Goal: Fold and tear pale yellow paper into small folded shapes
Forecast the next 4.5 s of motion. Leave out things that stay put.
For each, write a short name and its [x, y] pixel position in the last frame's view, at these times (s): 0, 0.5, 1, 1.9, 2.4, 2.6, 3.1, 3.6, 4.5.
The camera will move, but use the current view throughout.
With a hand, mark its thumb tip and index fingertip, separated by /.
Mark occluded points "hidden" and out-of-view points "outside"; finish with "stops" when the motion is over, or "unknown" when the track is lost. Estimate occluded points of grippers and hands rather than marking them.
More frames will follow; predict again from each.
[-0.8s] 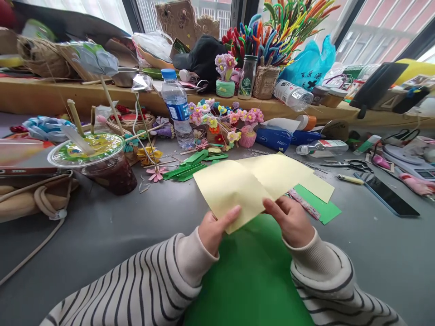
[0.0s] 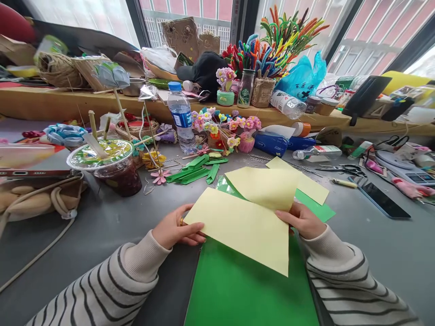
pale yellow paper sheet: [249, 216] [237, 220] [235, 231] [233, 262] [231, 264] [231, 262] [234, 265] stops
left hand: [209, 224]/[201, 207] [186, 182]/[182, 166] [248, 206]/[251, 201] [254, 212]/[251, 213] [253, 221]/[249, 222] stops
right hand: [275, 214]/[271, 213] [280, 213]/[260, 209] [263, 204]/[259, 204] [256, 209]/[257, 214] [258, 215]/[258, 219] [267, 209]/[265, 212] [255, 217]/[257, 221] [259, 216]/[256, 215] [255, 220]/[256, 222]

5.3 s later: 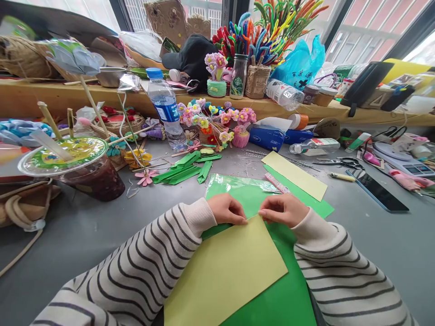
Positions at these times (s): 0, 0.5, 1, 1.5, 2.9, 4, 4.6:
pale yellow paper sheet: [226, 272] [225, 273] [226, 269] [243, 236] [247, 258] [235, 251] [238, 249]
left hand: [247, 224]/[244, 225] [247, 224]/[244, 225] [247, 221]/[244, 222] [238, 184]/[236, 186] [269, 203]/[270, 194] [214, 195]/[214, 195] [214, 192]/[215, 191]
right hand: [259, 213]/[261, 217] [254, 218]/[255, 221] [263, 203]/[264, 208] [275, 201]/[276, 208] [263, 197]/[263, 206] [267, 197]/[269, 205] [269, 192]/[265, 196]

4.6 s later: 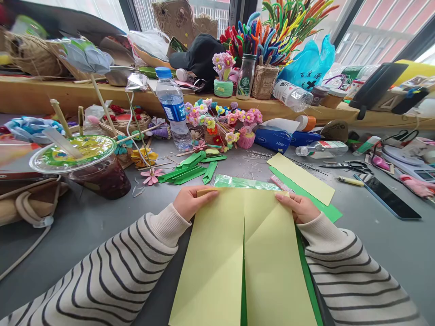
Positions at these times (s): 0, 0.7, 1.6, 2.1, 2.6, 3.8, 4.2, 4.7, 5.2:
pale yellow paper sheet: [243, 252] [246, 254] [246, 259] [250, 258] stops
left hand: [220, 193]/[221, 192] [222, 196]/[221, 196] [230, 206]/[231, 202] [240, 203]/[239, 206] [242, 203]/[241, 206] [245, 202]/[245, 204] [244, 202]/[243, 205] stops

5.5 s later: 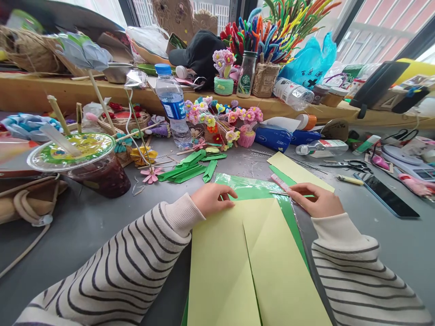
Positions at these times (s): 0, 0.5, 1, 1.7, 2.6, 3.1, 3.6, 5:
pink patterned ruler: [284, 187] [295, 194] [290, 190] [246, 219] [239, 238] [239, 236] hidden [238, 239]
left hand: [235, 204]/[237, 201] [231, 200]/[234, 197] [244, 193]/[245, 190] [237, 221]/[256, 217] [242, 242]/[234, 199] [244, 241]/[235, 199] unknown
right hand: [288, 192]/[290, 191] [302, 198]/[294, 191] [293, 190]/[291, 189] [264, 204]/[262, 203] [257, 221]/[255, 196] [258, 219]/[257, 196] [267, 203]/[267, 192] [250, 212]/[250, 217]

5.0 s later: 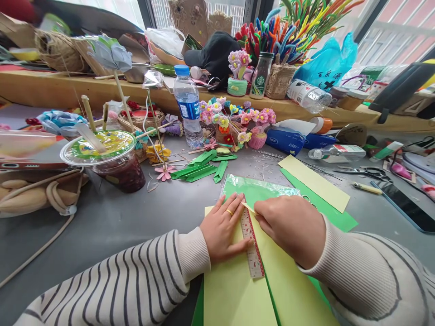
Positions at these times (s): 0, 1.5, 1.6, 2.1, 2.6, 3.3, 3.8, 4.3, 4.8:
pale yellow paper sheet: [258, 267] [234, 276] [233, 270] [233, 270] [272, 259] [282, 207] [280, 186] [260, 204] [259, 207]
pink patterned ruler: [251, 241] [236, 234] [229, 232] [189, 215] [194, 214] [191, 201] stops
left hand: [254, 245]/[249, 204] [236, 238]/[230, 196] [228, 235]/[222, 195] [189, 215]/[182, 186] [196, 209]/[192, 186] [234, 194]/[225, 191] [239, 193]/[231, 191] [240, 195]/[241, 191] [242, 197]/[241, 194]
right hand: [264, 215]/[264, 220] [294, 195]/[300, 180] [291, 205]/[293, 187] outside/[245, 261] [302, 255]/[295, 259] [321, 190]/[295, 190] [293, 197]/[289, 177] [281, 208]/[270, 190] [274, 230]/[274, 187]

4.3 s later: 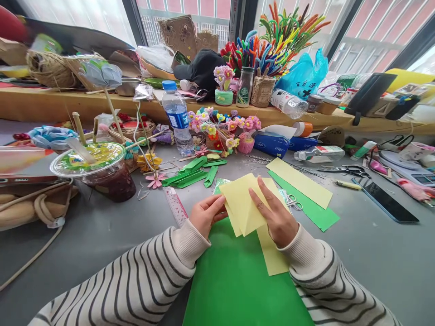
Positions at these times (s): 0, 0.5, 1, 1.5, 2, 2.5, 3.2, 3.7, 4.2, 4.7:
pale yellow paper sheet: [243, 205] [243, 208] [254, 225] [255, 224] [255, 225] [257, 226] [254, 223] [248, 214] [246, 210] [244, 201]
left hand: [226, 198]/[229, 195] [228, 200]/[229, 197] [239, 211]/[239, 211] [239, 212]/[240, 210] [238, 211]/[238, 210] [239, 212]/[236, 214] [238, 210]/[234, 213] [232, 203]/[228, 207] [229, 201]/[226, 203] [233, 206]/[229, 210]
right hand: [266, 208]/[252, 191] [261, 229]/[258, 189] [262, 208]/[258, 207] [262, 208]/[259, 206] [265, 209]/[264, 207] [271, 204]/[273, 208] [272, 199]/[269, 205] [264, 209]/[268, 216] [262, 212]/[267, 218] [266, 206]/[267, 207]

